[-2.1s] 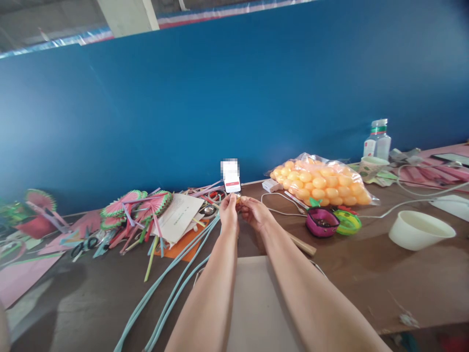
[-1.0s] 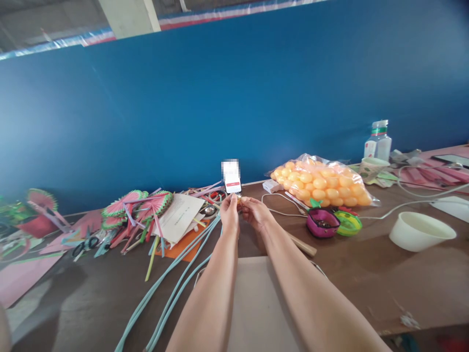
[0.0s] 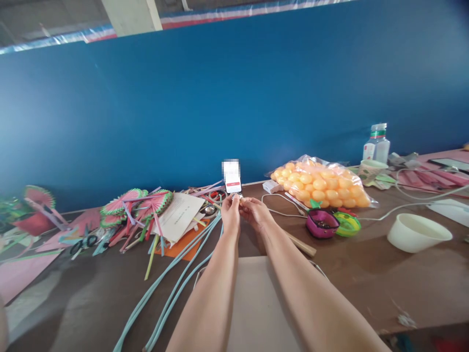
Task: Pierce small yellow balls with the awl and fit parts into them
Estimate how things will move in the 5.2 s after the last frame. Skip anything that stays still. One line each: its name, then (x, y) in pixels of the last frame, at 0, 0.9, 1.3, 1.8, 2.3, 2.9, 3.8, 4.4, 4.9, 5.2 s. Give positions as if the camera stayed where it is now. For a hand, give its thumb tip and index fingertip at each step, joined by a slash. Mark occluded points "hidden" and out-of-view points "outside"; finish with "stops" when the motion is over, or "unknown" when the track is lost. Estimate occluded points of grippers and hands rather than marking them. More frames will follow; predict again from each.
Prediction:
wooden-handled hammer: (299, 243) (299, 243) (293, 236) (286, 223) (285, 223) (286, 223) (293, 234) (306, 248) stops
small yellow ball with metal fitting: (240, 200) (235, 199) (233, 202) (231, 203) (230, 203) (231, 203) (228, 202) (237, 200) (243, 199) (243, 198)
left hand: (237, 194)/(238, 195) (230, 192)/(232, 195) (229, 197)/(231, 199) (225, 199)/(228, 200) (225, 199)/(227, 200) (226, 200)/(227, 200) (221, 199)/(224, 199) (231, 194)/(235, 195) (239, 195)/(240, 194) (239, 194)/(240, 194)
right hand: (240, 199)/(244, 201) (253, 213)/(257, 208) (258, 216)/(258, 211) (254, 203)/(249, 196) (255, 203)/(250, 196) (254, 204)/(249, 198) (259, 213)/(255, 206) (248, 204)/(246, 197) (247, 198)/(244, 194) (247, 198)/(245, 194)

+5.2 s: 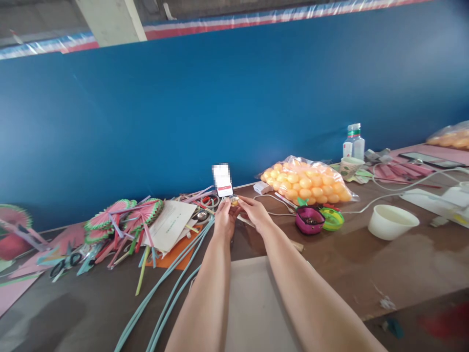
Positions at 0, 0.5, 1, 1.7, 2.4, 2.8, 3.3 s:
right hand: (238, 201)/(236, 197) (238, 199)/(236, 196) (238, 199)/(236, 196) (243, 195)/(238, 192) stops

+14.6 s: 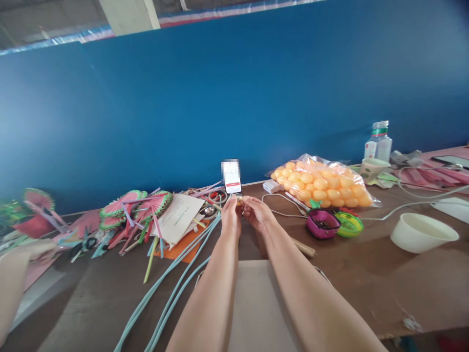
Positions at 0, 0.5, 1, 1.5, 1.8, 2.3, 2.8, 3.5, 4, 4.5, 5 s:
wooden-handled hammer: (301, 247) (301, 247) (301, 247) (301, 247) (301, 247) (297, 246) (289, 230) (289, 227) stops
small yellow ball with metal fitting: (240, 201) (239, 202) (240, 202) (240, 202) (237, 204) (230, 207) stops
left hand: (237, 194)/(239, 198) (237, 195)/(239, 199) (238, 196)/(240, 201) (237, 195)/(240, 199) (232, 197)/(234, 200) (225, 201)/(228, 203) (223, 201)/(225, 202) stops
right hand: (242, 199)/(245, 199) (241, 199)/(244, 200) (240, 200)/(244, 201) (241, 196)/(246, 202) (243, 198)/(246, 201) (255, 219)/(253, 214) (251, 203)/(247, 194) stops

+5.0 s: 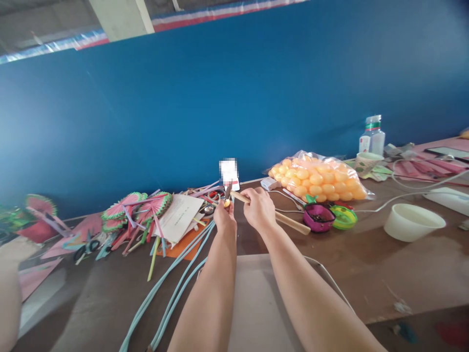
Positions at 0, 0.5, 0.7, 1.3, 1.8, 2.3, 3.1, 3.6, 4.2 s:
wooden-handled hammer: (284, 219) (284, 220) (284, 219) (291, 235) (301, 245) stops
small yellow ball with metal fitting: (226, 203) (227, 204) (227, 204) (226, 202) (231, 199) (237, 195) (243, 195) stops
left hand: (221, 200)/(222, 199) (221, 200)/(222, 200) (221, 200)/(222, 200) (219, 199)/(223, 198) (225, 195)/(229, 195) (236, 193)/(232, 190) (249, 200)/(241, 187) stops
right hand: (250, 201)/(243, 194) (250, 202)/(242, 194) (250, 202)/(242, 195) (250, 216)/(248, 209) (244, 200)/(241, 198) (242, 196)/(238, 191) (249, 193)/(245, 188) (248, 190)/(245, 193) (247, 192)/(245, 193)

